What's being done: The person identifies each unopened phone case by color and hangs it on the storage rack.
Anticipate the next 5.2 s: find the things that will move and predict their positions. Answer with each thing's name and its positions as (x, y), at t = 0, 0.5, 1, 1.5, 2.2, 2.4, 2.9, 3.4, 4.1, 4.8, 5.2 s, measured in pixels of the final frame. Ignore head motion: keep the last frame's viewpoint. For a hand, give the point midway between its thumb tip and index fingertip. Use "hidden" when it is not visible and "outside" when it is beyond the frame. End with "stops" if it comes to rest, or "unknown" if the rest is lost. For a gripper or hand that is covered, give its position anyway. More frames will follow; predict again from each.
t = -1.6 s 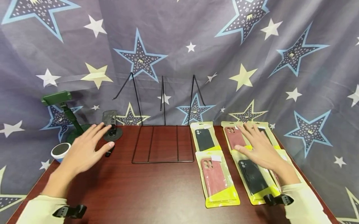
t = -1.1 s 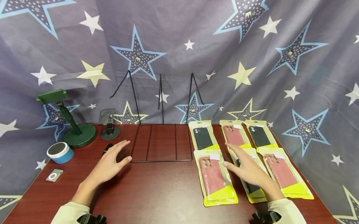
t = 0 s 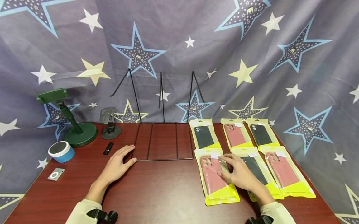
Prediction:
pink phone case in yellow pouch: (215, 175) (216, 176) (217, 173) (220, 170) (216, 158) (209, 155) (188, 150) (168, 138) (163, 129) (162, 109) (162, 101)
right hand: (214, 164) (213, 164) (214, 159) (215, 158) (215, 149) (210, 148) (192, 146) (174, 137) (167, 126) (163, 104) (164, 96)

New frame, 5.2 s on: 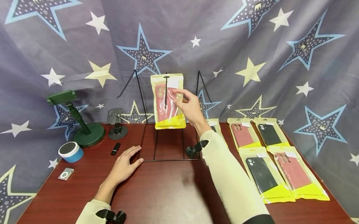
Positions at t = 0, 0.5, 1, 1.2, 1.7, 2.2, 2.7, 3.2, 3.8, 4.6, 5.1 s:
right hand: (170, 96) (170, 94) (176, 99) (179, 101) (196, 110) (229, 127) (254, 147) (265, 158) (259, 163) stops

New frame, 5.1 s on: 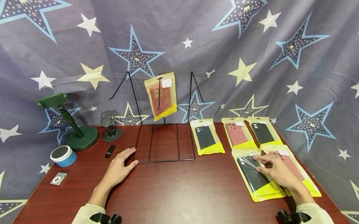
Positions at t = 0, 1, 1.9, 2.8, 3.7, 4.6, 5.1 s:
black phone case in yellow pouch: (256, 174) (254, 166) (233, 144) (212, 135) (203, 125) (196, 107) (193, 100)
right hand: (250, 163) (248, 156) (232, 137) (214, 129) (203, 119) (195, 100) (192, 94)

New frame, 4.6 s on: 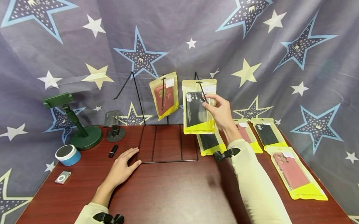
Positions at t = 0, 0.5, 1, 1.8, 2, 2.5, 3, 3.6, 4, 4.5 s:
black phone case in yellow pouch: (199, 107) (197, 100) (196, 98) (196, 94) stops
right hand: (199, 100) (195, 94) (195, 91) (205, 103) (209, 110) (236, 124) (267, 142) (290, 156) (287, 159) (286, 161)

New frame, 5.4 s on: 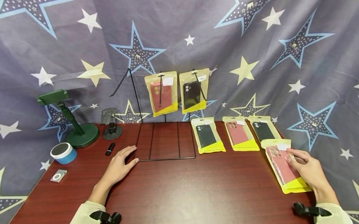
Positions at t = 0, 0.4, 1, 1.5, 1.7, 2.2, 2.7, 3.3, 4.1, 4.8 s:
pink phone case in yellow pouch: (286, 166) (284, 162) (274, 153) (258, 144) (248, 141) (229, 143) (207, 143) (180, 140) (165, 134) (163, 117)
right hand: (281, 153) (279, 150) (273, 143) (259, 134) (249, 132) (231, 135) (211, 137) (185, 134) (169, 126) (165, 109)

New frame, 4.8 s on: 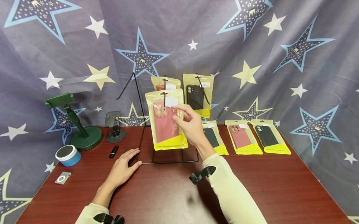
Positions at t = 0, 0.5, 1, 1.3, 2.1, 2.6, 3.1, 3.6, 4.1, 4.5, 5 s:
pink phone case in yellow pouch: (167, 119) (166, 109) (166, 104) (167, 102) stops
right hand: (169, 112) (168, 100) (168, 96) (171, 98) (193, 113) (211, 121) (213, 129) (211, 133) (208, 135) (208, 135) (213, 133)

